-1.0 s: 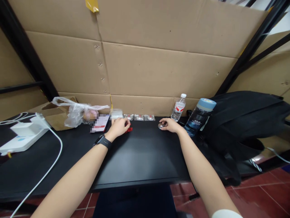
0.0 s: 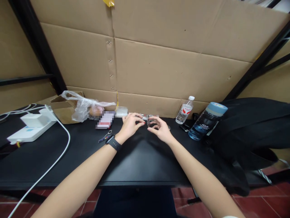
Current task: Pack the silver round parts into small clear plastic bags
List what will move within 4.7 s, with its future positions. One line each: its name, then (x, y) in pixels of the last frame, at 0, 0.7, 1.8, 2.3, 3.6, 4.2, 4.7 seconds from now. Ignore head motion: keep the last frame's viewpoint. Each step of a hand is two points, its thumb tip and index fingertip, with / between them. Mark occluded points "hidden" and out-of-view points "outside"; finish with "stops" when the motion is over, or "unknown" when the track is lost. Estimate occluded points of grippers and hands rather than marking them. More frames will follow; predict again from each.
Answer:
silver round disc: (149, 122) (147, 125) (149, 126) (149, 132) (149, 138) stops
silver round disc: hidden hidden hidden hidden (166, 127) (166, 127) (151, 120)
short red cord: (145, 122) (145, 124) hidden (151, 131) (149, 137) stops
short red cord: hidden hidden hidden hidden (141, 124) (144, 123) (147, 122)
left hand: (144, 123)/(145, 123) (145, 124)/(146, 126) (147, 126)/(149, 122) (137, 128)/(141, 119) (140, 124)/(141, 124) (144, 123)/(144, 124) (147, 123)/(146, 123)
right hand: (149, 129)/(149, 119) (146, 131)/(149, 125) (150, 129)/(150, 129) (153, 130)/(153, 131) (167, 130)/(164, 126) (167, 131)/(166, 126) (152, 127)/(153, 118)

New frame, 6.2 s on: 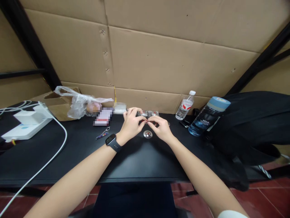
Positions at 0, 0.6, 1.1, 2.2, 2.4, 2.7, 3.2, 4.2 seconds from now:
silver round disc: (148, 134) (148, 134) (148, 134) (147, 129) (150, 119) (148, 121) (149, 120) (154, 118)
silver round disc: (149, 120) (148, 124) (145, 122) (143, 124) (145, 120) (146, 121) (147, 120) (153, 118)
short red cord: (148, 133) (148, 133) (148, 133) (149, 127) (153, 118) (151, 119) (153, 119) (157, 119)
left hand: (146, 121)/(146, 121) (148, 129)/(150, 120) (147, 128)/(148, 120) (142, 122)/(142, 122) (144, 121)/(143, 122) (145, 121)/(145, 122) (147, 121)/(147, 122) (120, 113)/(124, 110)
right hand: (149, 122)/(147, 122) (150, 125)/(149, 125) (154, 123)/(154, 125) (149, 127)/(149, 128) (152, 119)/(152, 119) (149, 121)/(149, 121) (150, 119)/(150, 120) (152, 122)/(152, 114)

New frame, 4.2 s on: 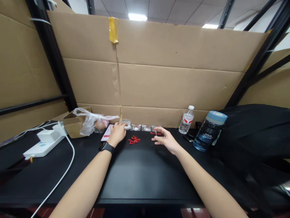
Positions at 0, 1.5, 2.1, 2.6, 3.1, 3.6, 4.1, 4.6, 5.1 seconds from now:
silver round disc: (156, 133) (165, 130) (166, 148) (162, 148) (159, 146) (156, 145) hidden hidden hidden
silver round disc: (155, 133) (164, 130) (165, 148) (162, 148) (159, 147) (155, 146) hidden hidden hidden
short red cord: (159, 134) (167, 130) (167, 146) (162, 146) hidden hidden hidden hidden hidden
short red cord: (153, 133) (160, 130) hidden hidden hidden hidden hidden hidden hidden
small clear plastic bag: hidden (160, 148) (155, 143) (153, 143) (153, 142) (153, 144) (154, 143) (154, 137) (154, 144)
left hand: (124, 129)/(128, 127) (154, 156)/(154, 156) (155, 159)/(160, 153) (155, 160)/(160, 154) (154, 161)/(160, 156) (154, 160)/(160, 156) (147, 148)/(155, 149) (148, 140)/(148, 142) (149, 144)/(153, 143)
right hand: (155, 138)/(154, 129) (161, 135)/(162, 125) (166, 155)/(164, 150) (163, 153)/(161, 149) (160, 153)/(160, 149) (158, 148)/(159, 147) (155, 144)/(156, 141) (158, 140)/(158, 141) (159, 143)/(155, 143)

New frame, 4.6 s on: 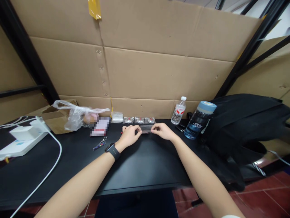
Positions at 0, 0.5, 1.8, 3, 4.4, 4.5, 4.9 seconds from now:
silver round disc: hidden hidden (145, 132) (159, 120) stops
silver round disc: hidden hidden hidden (161, 128) (161, 128) (162, 127) (154, 123)
small clear plastic bag: (146, 129) (147, 135) (145, 132) (159, 120) stops
left hand: (141, 132)/(141, 133) (142, 136)/(146, 134) (140, 131)/(142, 132) (124, 127)/(129, 128) (123, 126)/(123, 127) (125, 126)/(125, 126) (136, 125)/(136, 127)
right hand: (151, 131)/(151, 133) (152, 134)/(148, 134) (147, 135)/(147, 131) (161, 129)/(158, 124) (161, 132)/(160, 127) (161, 132)/(160, 127) (154, 129)/(154, 121)

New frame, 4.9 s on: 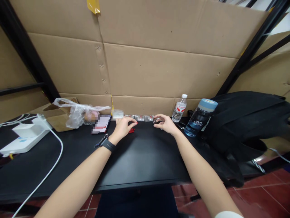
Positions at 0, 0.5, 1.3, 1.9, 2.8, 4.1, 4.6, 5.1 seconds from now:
silver round disc: (155, 121) (142, 124) (143, 125) (147, 136) stops
silver round disc: hidden hidden hidden hidden (162, 126) (142, 123) stops
short red cord: (136, 123) (140, 123) (145, 130) (149, 134) stops
left hand: (136, 123)/(137, 124) (140, 124)/(141, 125) (142, 124)/(144, 121) (125, 124)/(129, 124) (127, 125)/(127, 126) (140, 124)/(140, 123) stops
right hand: (154, 126)/(154, 119) (141, 130)/(144, 124) (144, 128)/(145, 129) (150, 134)/(150, 135) (163, 130)/(161, 126) (142, 129)/(144, 123) (142, 128)/(144, 124) (144, 127)/(145, 128)

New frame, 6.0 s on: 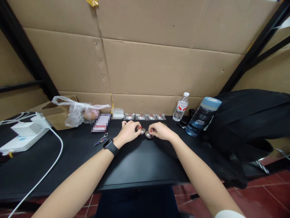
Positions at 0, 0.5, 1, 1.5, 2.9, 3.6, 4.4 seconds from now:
silver round disc: (149, 134) (144, 125) (144, 125) (149, 122) (161, 127) (158, 135) (152, 133)
silver round disc: (142, 131) (142, 125) (142, 125) (148, 122) (160, 128) (157, 136) (151, 134)
short red cord: (150, 132) (149, 129) (147, 126) (151, 122) (162, 126) (159, 133) (153, 132)
short red cord: (140, 128) (140, 124) (139, 125) (144, 123) hidden hidden hidden
left hand: (141, 130)/(140, 130) (141, 125)/(141, 124) (141, 126)/(141, 127) (116, 118)/(119, 114) (150, 142)/(152, 142) (150, 146)/(154, 141) (149, 147)/(155, 141)
right hand: (151, 133)/(150, 134) (144, 124)/(145, 125) (142, 130)/(143, 122) (147, 126)/(147, 119) (160, 133)/(160, 129) (160, 140)/(158, 136) (155, 136)/(154, 132)

